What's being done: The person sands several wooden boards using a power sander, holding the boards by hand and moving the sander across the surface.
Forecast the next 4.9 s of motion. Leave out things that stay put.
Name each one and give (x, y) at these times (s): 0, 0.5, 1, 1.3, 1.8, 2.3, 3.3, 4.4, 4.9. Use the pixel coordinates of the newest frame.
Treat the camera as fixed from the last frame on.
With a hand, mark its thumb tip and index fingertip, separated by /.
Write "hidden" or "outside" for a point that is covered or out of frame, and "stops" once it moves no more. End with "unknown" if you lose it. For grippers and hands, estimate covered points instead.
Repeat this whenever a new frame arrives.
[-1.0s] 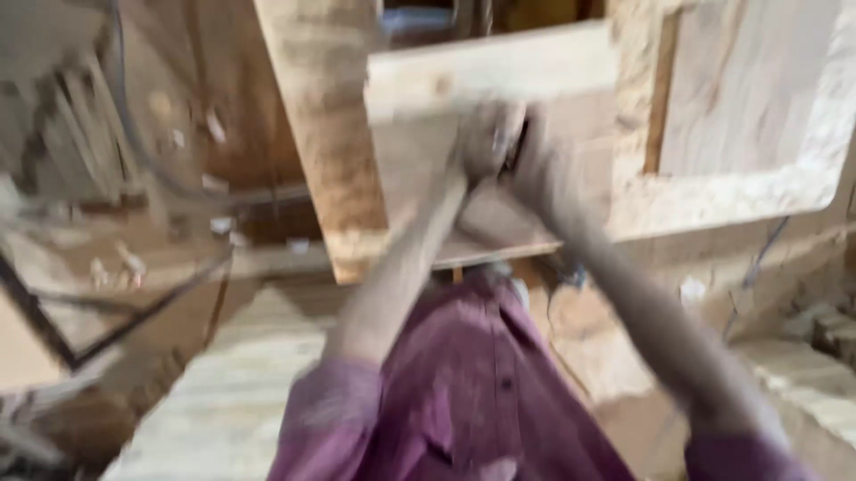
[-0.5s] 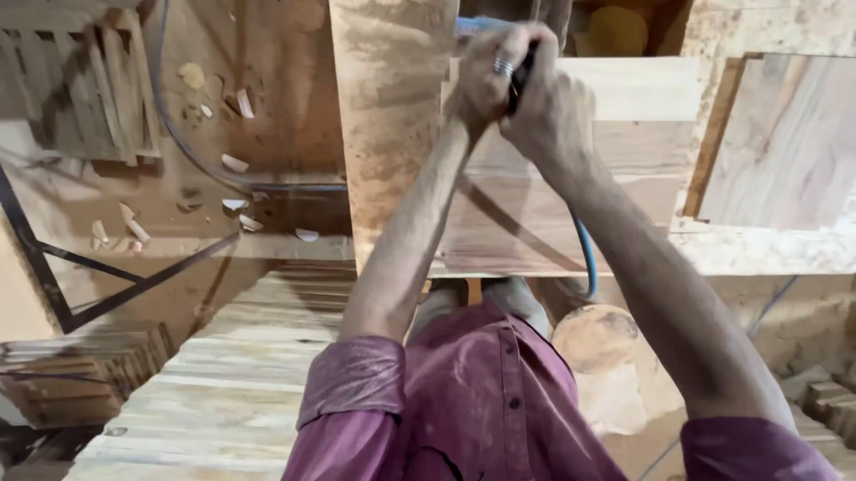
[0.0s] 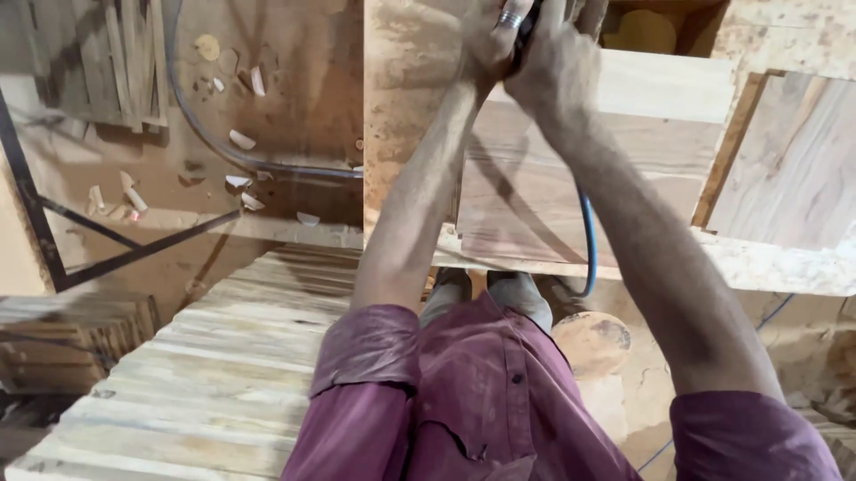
black and yellow air sander with blue hose: (526, 29) (498, 158) (621, 164) (691, 179) (661, 170) (627, 145) (532, 128) (616, 127) (646, 140)
left hand: (500, 48)/(515, 52) (497, 122)/(511, 117) (633, 140)/(645, 137) (716, 150)/(723, 157) (680, 147)/(686, 149) (646, 107)/(652, 108) (528, 100)/(550, 95) (612, 133)/(618, 137) unknown
right hand: (503, 63)/(537, 10) (493, 166)/(512, 127) (605, 172)/(640, 140) (667, 175)/(717, 151) (642, 175)/(684, 146) (613, 143)/(657, 103) (517, 138)/(546, 99) (594, 139)/(632, 114) (639, 150)/(670, 140)

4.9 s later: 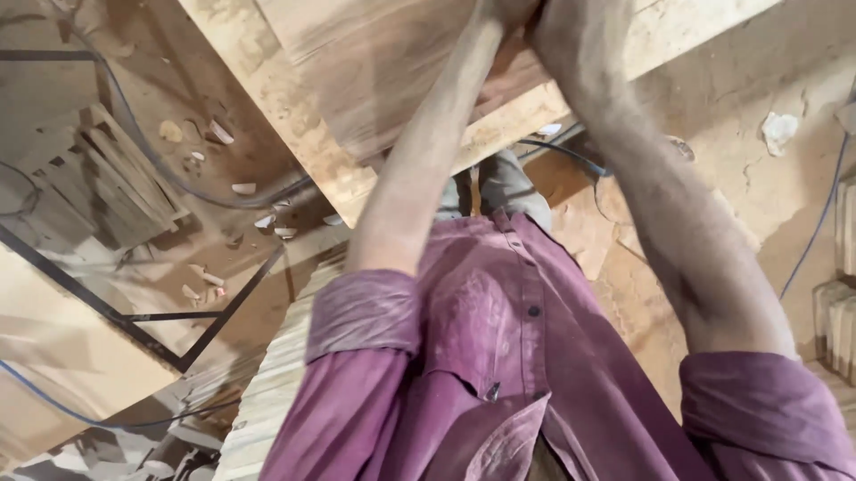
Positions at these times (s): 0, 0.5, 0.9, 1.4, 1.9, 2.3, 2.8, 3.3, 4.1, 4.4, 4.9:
black and yellow air sander with blue hose: (535, 11) (592, 22) (550, 105) (370, 178) (532, 97) (574, 57) outside (468, 58) (505, 43) (505, 91) (531, 119)
small white glue bottle: hidden hidden hidden hidden hidden hidden hidden hidden hidden outside (474, 14)
right hand: (536, 26)/outside (584, 37)/outside (538, 126)/(561, 87) (387, 193)/(378, 158) (527, 100)/(552, 55) (563, 81)/(606, 29) (518, 34)/outside (450, 96)/(464, 49) (494, 86)/(523, 28) (493, 130)/(514, 80) (503, 151)/(557, 116)

